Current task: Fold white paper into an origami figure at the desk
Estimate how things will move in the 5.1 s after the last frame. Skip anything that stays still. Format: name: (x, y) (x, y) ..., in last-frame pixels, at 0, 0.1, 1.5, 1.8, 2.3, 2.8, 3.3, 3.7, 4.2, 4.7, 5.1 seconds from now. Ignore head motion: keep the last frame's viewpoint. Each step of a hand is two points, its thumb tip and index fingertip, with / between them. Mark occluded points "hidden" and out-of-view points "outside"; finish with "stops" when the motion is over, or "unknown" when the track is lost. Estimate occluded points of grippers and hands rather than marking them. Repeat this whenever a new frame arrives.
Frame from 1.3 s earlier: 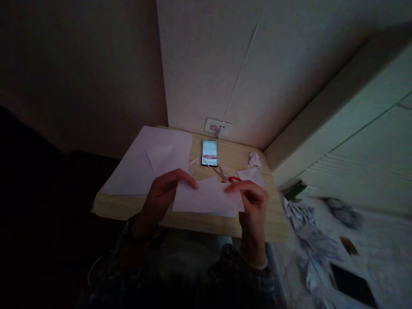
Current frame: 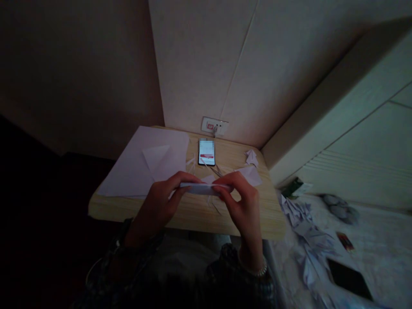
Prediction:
white origami paper square: (205, 188) (204, 188) (201, 189) (201, 190) (203, 192) (201, 195) (204, 194) (204, 197) (205, 197) (206, 189) (210, 198)
left hand: (188, 184)/(200, 184) (188, 184)/(199, 184) (193, 183)/(199, 187) (196, 183)/(201, 188) (194, 184)/(197, 192) (199, 187)/(200, 191) (196, 183)/(197, 188) (198, 183)/(196, 189) (194, 185)/(191, 189) (196, 183)/(192, 184) (202, 190)/(201, 183)

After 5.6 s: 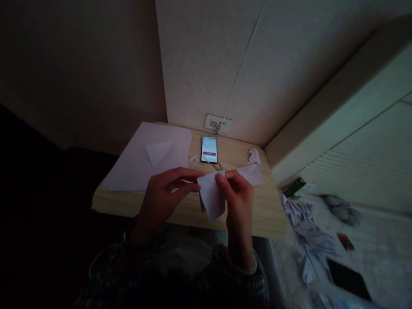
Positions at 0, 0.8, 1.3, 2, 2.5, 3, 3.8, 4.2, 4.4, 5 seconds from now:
white origami paper square: (212, 195) (211, 194) (212, 194) (209, 196) (208, 196) (199, 180) (203, 188) stops
left hand: (199, 183)/(204, 178) (201, 182)/(202, 181) (201, 183)/(205, 180) (198, 178)/(198, 179) (193, 176)/(196, 179) (180, 166)/(178, 166) (201, 182)/(201, 185) (198, 180)/(199, 186) (198, 180)/(201, 187) (194, 179)/(197, 185)
right hand: (216, 174)/(218, 183) (205, 179)/(210, 185) (208, 177)/(211, 185) (214, 174)/(213, 181) (220, 173)/(213, 183) (211, 181)/(206, 190) (211, 185)/(206, 191) (209, 182)/(206, 187) (207, 183)/(207, 188) (219, 182)/(216, 186)

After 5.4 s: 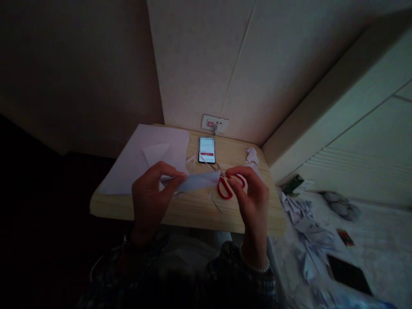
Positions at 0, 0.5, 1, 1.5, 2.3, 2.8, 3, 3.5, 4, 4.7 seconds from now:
white origami paper square: (195, 181) (201, 188) (198, 193) (204, 187) (207, 185) (208, 185) (207, 184) (207, 187) (208, 192) (209, 197)
left hand: (185, 174)/(185, 180) (200, 181)/(201, 182) (196, 178)/(191, 178) (195, 174)/(188, 175) (198, 178)/(190, 178) (197, 176)/(197, 176) (199, 175)/(198, 171) (194, 180)/(192, 177) (196, 185)/(193, 180) (197, 186)/(194, 184)
right hand: (225, 177)/(224, 174) (207, 180)/(206, 186) (214, 178)/(212, 184) (212, 178)/(217, 176) (212, 174)/(213, 178) (215, 175)/(214, 182) (216, 177)/(215, 184) (215, 178)/(216, 188) stops

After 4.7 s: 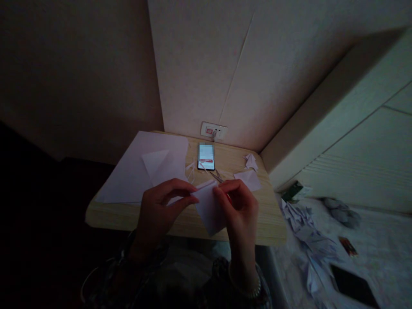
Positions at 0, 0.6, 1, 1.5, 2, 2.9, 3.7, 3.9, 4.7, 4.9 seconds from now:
white origami paper square: (210, 208) (209, 210) (208, 211) (194, 207) (191, 208) (205, 206) (211, 205) (212, 206) (215, 208) (215, 208)
left hand: (198, 196)/(195, 194) (197, 193)/(193, 195) (196, 196)/(196, 189) (194, 188)/(189, 182) (192, 184)/(187, 188) (208, 194)/(206, 200) (205, 197)/(207, 203) (207, 197)/(210, 204) stops
right hand: (214, 188)/(218, 197) (212, 188)/(218, 195) (210, 190)/(211, 194) (209, 192)/(211, 202) (207, 192)/(209, 204) (213, 189)/(214, 195) (221, 189)/(222, 196) (221, 190)/(222, 197) (229, 187)/(230, 194) (228, 189)/(230, 196)

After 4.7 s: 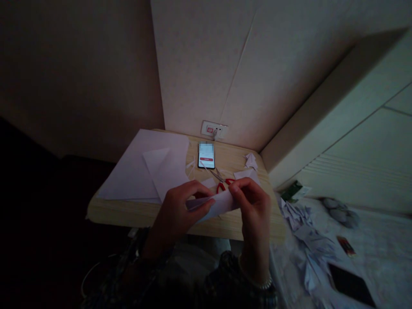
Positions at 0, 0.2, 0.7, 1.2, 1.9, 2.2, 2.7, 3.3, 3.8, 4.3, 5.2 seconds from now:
white origami paper square: (216, 205) (216, 205) (213, 212) (218, 206) (226, 202) (223, 203) (209, 194) (208, 188) (207, 187) (207, 187) (217, 183)
left hand: (212, 198)/(211, 201) (209, 197)/(209, 203) (212, 198)/(210, 203) (207, 197)/(207, 201) (199, 194)/(198, 199) (199, 189)/(197, 189) (200, 187)/(197, 191) (202, 182)/(197, 187) (203, 180)/(199, 187) (201, 182)/(199, 187) (202, 181)/(199, 177)
right hand: (229, 184)/(230, 191) (229, 186)/(230, 193) (229, 187)/(231, 196) (235, 187)/(236, 195) (247, 186)/(248, 193) (244, 186)/(244, 192) (225, 188)/(225, 181) (223, 188)/(226, 193) (218, 190)/(217, 193) (216, 189)/(215, 193) (219, 188)/(212, 193)

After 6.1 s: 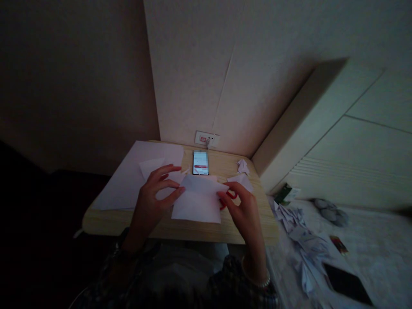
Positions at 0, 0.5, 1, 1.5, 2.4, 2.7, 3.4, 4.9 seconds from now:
white origami paper square: (198, 198) (198, 200) (195, 198) (196, 201) (194, 183) (193, 195) (196, 189) (195, 189)
left hand: (184, 187)/(181, 193) (189, 193)/(189, 188) (189, 188)/(186, 190) (190, 190)/(188, 187) (189, 190)/(181, 187) (202, 197)/(197, 184) (186, 185)/(182, 176) (187, 185)/(180, 167)
right hand: (219, 191)/(219, 193) (221, 190)/(222, 196) (215, 193)/(217, 189) (214, 193)/(217, 195) (227, 185)/(224, 183) (203, 192)/(204, 187) (206, 191)/(203, 193) (210, 193)/(215, 187)

